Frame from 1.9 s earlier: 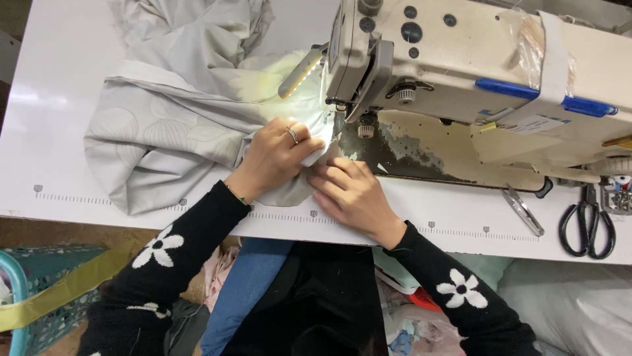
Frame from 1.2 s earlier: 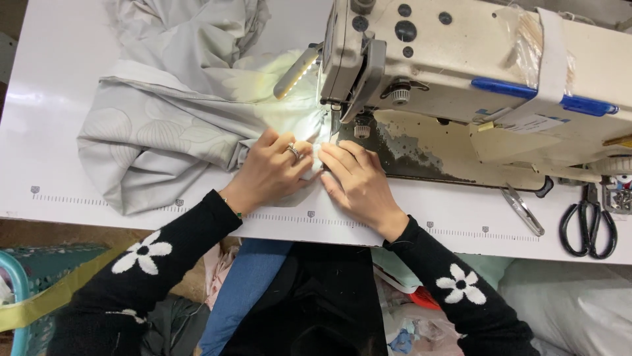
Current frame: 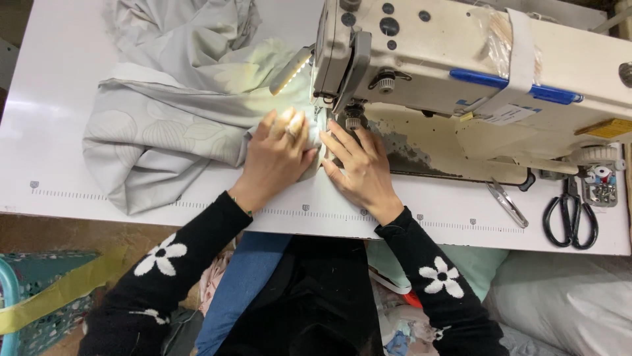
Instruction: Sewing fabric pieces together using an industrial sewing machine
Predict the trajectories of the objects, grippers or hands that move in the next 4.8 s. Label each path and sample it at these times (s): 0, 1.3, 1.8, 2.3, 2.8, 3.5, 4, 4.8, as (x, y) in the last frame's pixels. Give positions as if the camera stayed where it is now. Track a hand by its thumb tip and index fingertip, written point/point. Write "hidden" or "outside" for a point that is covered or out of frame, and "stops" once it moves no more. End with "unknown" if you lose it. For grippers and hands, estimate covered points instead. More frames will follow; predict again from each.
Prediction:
light grey floral fabric: (197, 104) (201, 98) (196, 93) (198, 94) (195, 73) (182, 69) (178, 75) (191, 78)
left hand: (317, 149)/(307, 120) (322, 143)/(317, 143) (320, 153)/(313, 138) (313, 141)/(313, 120) (152, 149)/(150, 117) (279, 146)/(281, 144) (293, 134)/(283, 129) (307, 141)/(301, 148)
right hand: (325, 161)/(321, 137) (292, 190)/(300, 201) (326, 154)/(318, 141) (324, 142)/(319, 129) (309, 170)/(300, 158) (253, 205)/(255, 168) (251, 215)/(245, 173) (247, 232)/(243, 194)

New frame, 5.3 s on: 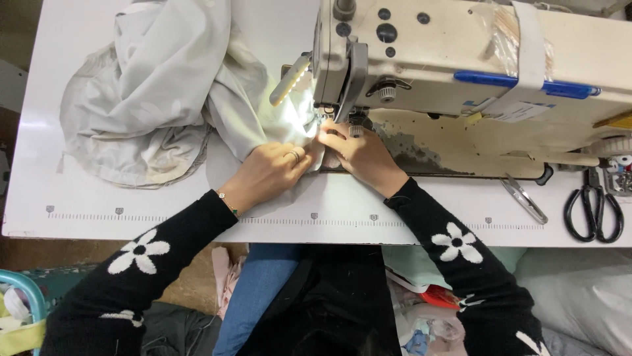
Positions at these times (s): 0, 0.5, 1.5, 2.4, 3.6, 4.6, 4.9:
left hand: (305, 158)/(303, 160) (312, 161)/(323, 151) (308, 151)/(309, 142) (319, 145)/(313, 147) (306, 137)/(296, 141) (316, 150)/(313, 154) (316, 150)/(313, 153)
right hand: (335, 150)/(321, 141) (335, 139)/(328, 141) (329, 141)/(321, 139) (327, 141)/(324, 135) (308, 187)/(308, 175) (311, 185)/(316, 179) (312, 183)/(319, 180)

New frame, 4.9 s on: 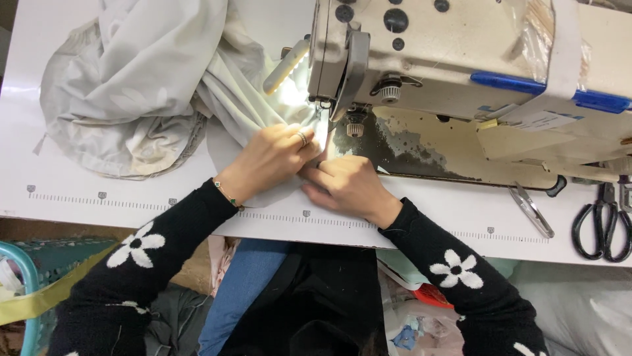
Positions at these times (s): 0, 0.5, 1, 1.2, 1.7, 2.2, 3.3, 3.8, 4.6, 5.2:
light grey floral fabric: (178, 94) (172, 98) (163, 105) (165, 106) (160, 93) (172, 83) (172, 64) (177, 66) (174, 76) (174, 84)
left hand: (312, 147)/(308, 150) (305, 149)/(304, 145) (301, 136)/(307, 122) (302, 132)/(308, 117) (167, 141)/(159, 63) outside (312, 141)/(308, 145) (301, 156)/(301, 150) (299, 137)/(306, 132) (283, 137)/(285, 131)
right hand: (305, 183)/(313, 180) (317, 165)/(312, 159) (317, 151)/(309, 141) (315, 153)/(308, 139) (307, 185)/(300, 174) (231, 190)/(236, 154) (275, 216)/(268, 192) (312, 182)/(308, 175) (318, 158)/(316, 146) (281, 203)/(274, 180)

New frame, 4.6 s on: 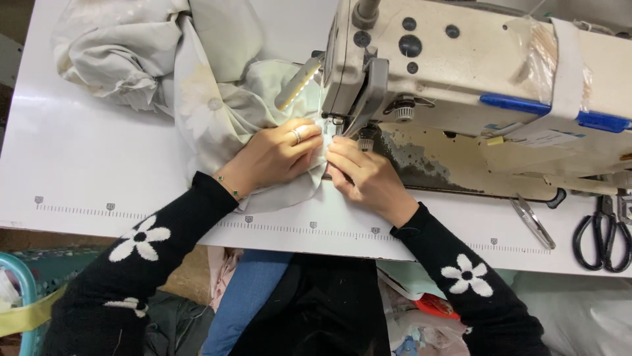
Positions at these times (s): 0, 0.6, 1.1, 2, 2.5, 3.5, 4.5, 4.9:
light grey floral fabric: (193, 89) (192, 96) (199, 94) (197, 103) (194, 104) (198, 105) (185, 118) (177, 130)
left hand: (311, 148)/(318, 143) (293, 148)/(296, 141) (323, 151)/(321, 156) (325, 172)/(327, 164) (321, 153)/(324, 145) (323, 155)/(316, 157) (312, 156)/(317, 155) (307, 156)/(315, 145)
right hand: (330, 168)/(327, 157) (293, 213)/(287, 190) (277, 236)/(270, 202) (337, 165)/(332, 155) (341, 165)/(335, 156) (225, 274)/(230, 233) (332, 172)/(326, 160) (331, 166)/(327, 149)

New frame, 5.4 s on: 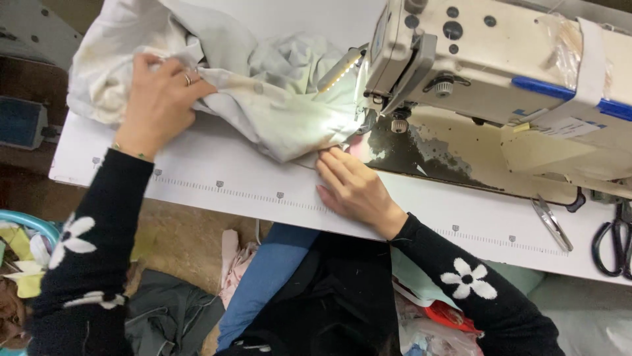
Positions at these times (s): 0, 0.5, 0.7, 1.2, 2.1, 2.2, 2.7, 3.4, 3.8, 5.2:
light grey floral fabric: (217, 79) (258, 73) (227, 78) (218, 101) (217, 97) (221, 95) (223, 94) (225, 91) (224, 93) (216, 88)
left hand: (185, 98)/(213, 85) (258, 60)/(278, 51) (247, 121)/(247, 123) (221, 163)/(227, 161) (336, 136)/(336, 133) (353, 140)/(338, 134) (352, 140)/(347, 144) (347, 148)/(346, 150) (352, 160)/(357, 144) (351, 138)/(346, 130)
right hand: (316, 186)/(318, 165) (264, 184)/(279, 147) (261, 184)/(270, 148) (268, 201)/(276, 174) (311, 208)/(306, 183) (312, 207)/(307, 182) (314, 211)/(309, 183) (333, 200)/(333, 204) (366, 144)/(361, 140) (347, 179)/(347, 164)

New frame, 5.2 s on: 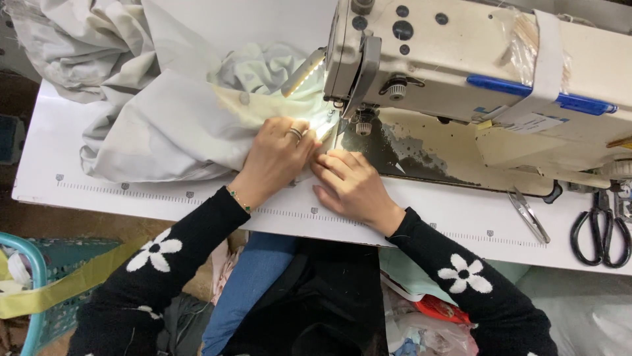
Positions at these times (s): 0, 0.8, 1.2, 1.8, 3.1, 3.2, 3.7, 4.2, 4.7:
light grey floral fabric: (170, 101) (182, 101) (181, 98) (178, 104) (178, 80) (176, 82) (174, 86) (178, 87) (186, 84)
left hand: (316, 144)/(311, 136) (325, 139)/(322, 144) (327, 155)/(321, 148) (332, 147)/(331, 129) (244, 178)/(247, 163) (242, 175)/(246, 161) (246, 166)/(253, 169) (266, 174)/(262, 179) (266, 168)/(271, 174)
right hand: (315, 186)/(315, 170) (317, 185)/(317, 170) (331, 165)/(331, 145) (336, 153)/(334, 129) (305, 164)/(306, 148) (306, 151)/(302, 144) (304, 144)/(303, 145) (313, 154)/(312, 156) (312, 151)/(308, 144)

